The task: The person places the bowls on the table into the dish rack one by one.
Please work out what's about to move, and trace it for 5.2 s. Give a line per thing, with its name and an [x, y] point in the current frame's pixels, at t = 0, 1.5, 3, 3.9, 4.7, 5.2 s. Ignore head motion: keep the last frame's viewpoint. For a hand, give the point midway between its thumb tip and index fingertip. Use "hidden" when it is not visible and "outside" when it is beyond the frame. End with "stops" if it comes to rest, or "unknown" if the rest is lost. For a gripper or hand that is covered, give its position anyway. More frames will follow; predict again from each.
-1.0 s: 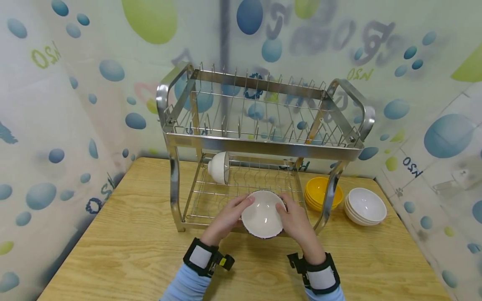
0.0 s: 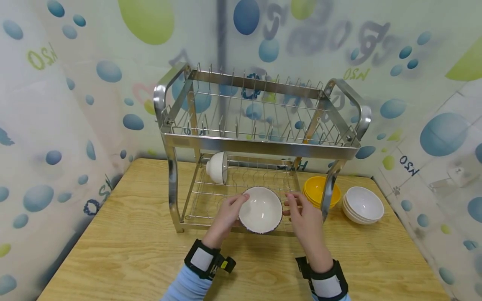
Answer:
white bowl with dark rim: [261, 210] [239, 203] [225, 192] [240, 167] [242, 159] [244, 160]
left hand: [245, 197] [224, 191] [208, 179] [235, 151] [241, 154] [240, 161]
right hand: [284, 195] [324, 209] [314, 208] stops

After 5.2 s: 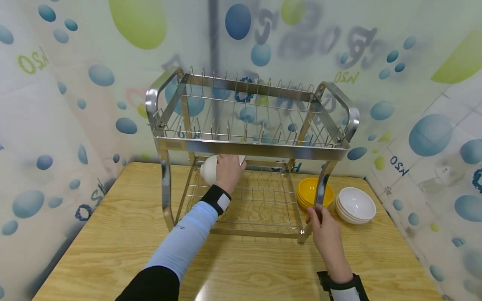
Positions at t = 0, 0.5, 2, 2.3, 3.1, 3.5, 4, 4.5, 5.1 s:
white bowl with dark rim: [238, 162] [239, 163] [236, 168] [236, 167] [234, 168] [232, 172] stops
left hand: [234, 163] [235, 160] [234, 168] [234, 169] [240, 164] [237, 171] [226, 183] [216, 187] [203, 187]
right hand: [306, 208] [306, 209] [307, 209] [307, 209] [307, 208] [310, 206] [312, 206] [316, 205] [329, 206]

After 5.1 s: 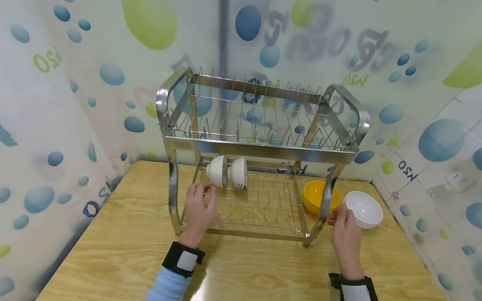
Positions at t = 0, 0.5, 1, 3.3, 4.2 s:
left hand: [210, 187] [202, 188] stops
right hand: [336, 210] [351, 212] [366, 219] [379, 220] [387, 206]

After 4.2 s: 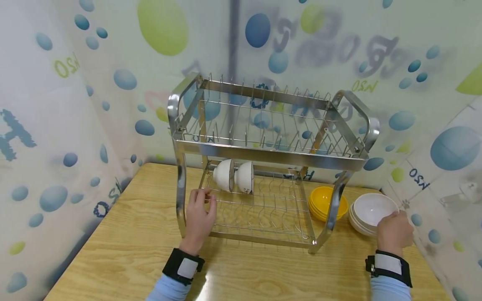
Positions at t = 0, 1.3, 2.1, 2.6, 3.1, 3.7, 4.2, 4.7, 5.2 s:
plain white bowl: [375, 211] [376, 217] [372, 221] [369, 224] [357, 227] [330, 222] [312, 217] [297, 214] [286, 213]
left hand: [209, 194] [213, 194] [217, 192] [220, 190] [223, 188] [227, 188] [233, 188] [241, 191] [246, 192]
right hand: [397, 214] [398, 218] [397, 218] [390, 215] [373, 214] [343, 206] [327, 203] [310, 200] [297, 200]

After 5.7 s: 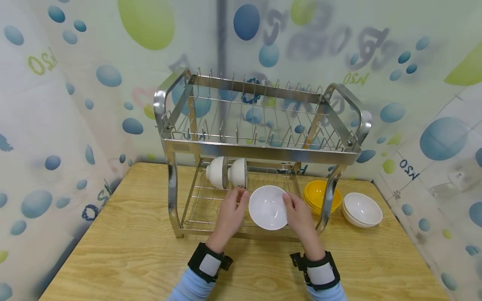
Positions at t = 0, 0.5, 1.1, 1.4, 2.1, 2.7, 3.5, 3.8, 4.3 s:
plain white bowl: [269, 207] [261, 209] [259, 211] [258, 212] [258, 214] [257, 208] [255, 206] stops
right hand: [280, 195] [270, 195] [269, 197] [268, 197] [269, 199] [275, 203] [302, 215] [311, 223] [324, 218]

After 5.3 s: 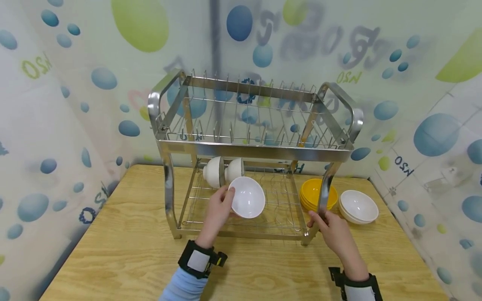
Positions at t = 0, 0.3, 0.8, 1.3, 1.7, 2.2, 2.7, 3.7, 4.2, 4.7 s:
plain white bowl: [246, 197] [250, 186] [257, 175] [259, 170] [261, 166] [261, 166] [261, 167] [258, 169] stops
left hand: [231, 187] [239, 176] [250, 165] [256, 163] [259, 165] [258, 165] [258, 165] [255, 168] [256, 172] [255, 172]

